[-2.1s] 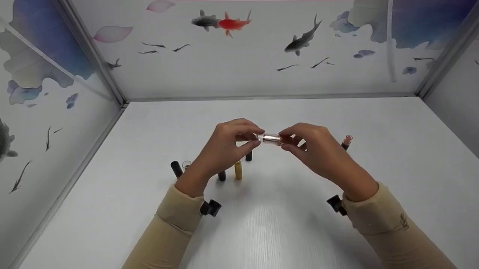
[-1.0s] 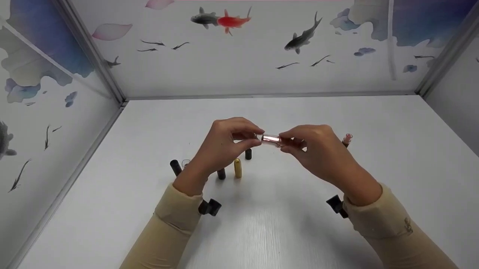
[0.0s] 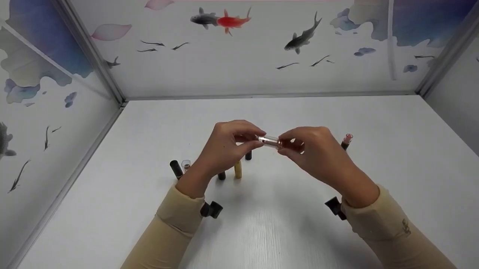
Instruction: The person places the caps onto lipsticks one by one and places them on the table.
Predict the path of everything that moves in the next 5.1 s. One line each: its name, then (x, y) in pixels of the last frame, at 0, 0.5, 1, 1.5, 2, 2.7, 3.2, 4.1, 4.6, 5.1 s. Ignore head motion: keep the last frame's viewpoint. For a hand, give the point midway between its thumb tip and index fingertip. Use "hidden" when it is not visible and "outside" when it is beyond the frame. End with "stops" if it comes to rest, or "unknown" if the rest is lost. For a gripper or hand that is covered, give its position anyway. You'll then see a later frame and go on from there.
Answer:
pale pink lipstick with clear cap: (270, 142) (270, 138) (266, 148) (263, 152) (256, 158) (253, 167) stops
left hand: (267, 141) (266, 137) (266, 141) (265, 146) (262, 153) (261, 161) (261, 161) (225, 119) unknown
right hand: (281, 149) (283, 147) (301, 130) unknown

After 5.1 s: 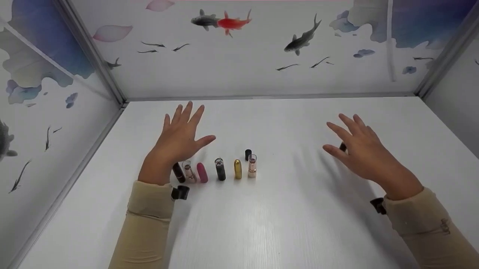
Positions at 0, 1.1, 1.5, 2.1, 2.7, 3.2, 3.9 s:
black lipstick cap: (248, 155) (248, 155) (248, 155) (248, 154) (248, 155) (247, 144) (252, 137)

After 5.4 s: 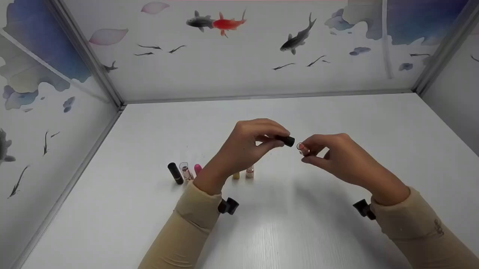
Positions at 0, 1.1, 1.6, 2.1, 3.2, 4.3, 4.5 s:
black lipstick cap: (285, 140) (288, 145) stops
left hand: (290, 142) (293, 147) stops

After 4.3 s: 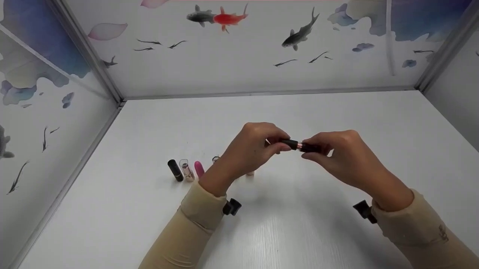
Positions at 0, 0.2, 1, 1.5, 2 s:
black lipstick cap: (289, 143) (290, 145) (268, 139) (268, 146) (265, 154)
black lipstick with rose-gold inner tube: (308, 148) (309, 149) (285, 148) (279, 158) (269, 164)
left hand: (294, 148) (294, 148) (275, 143) (274, 150) (272, 156)
right hand: (306, 155) (306, 155) (312, 149) (322, 132) (328, 128)

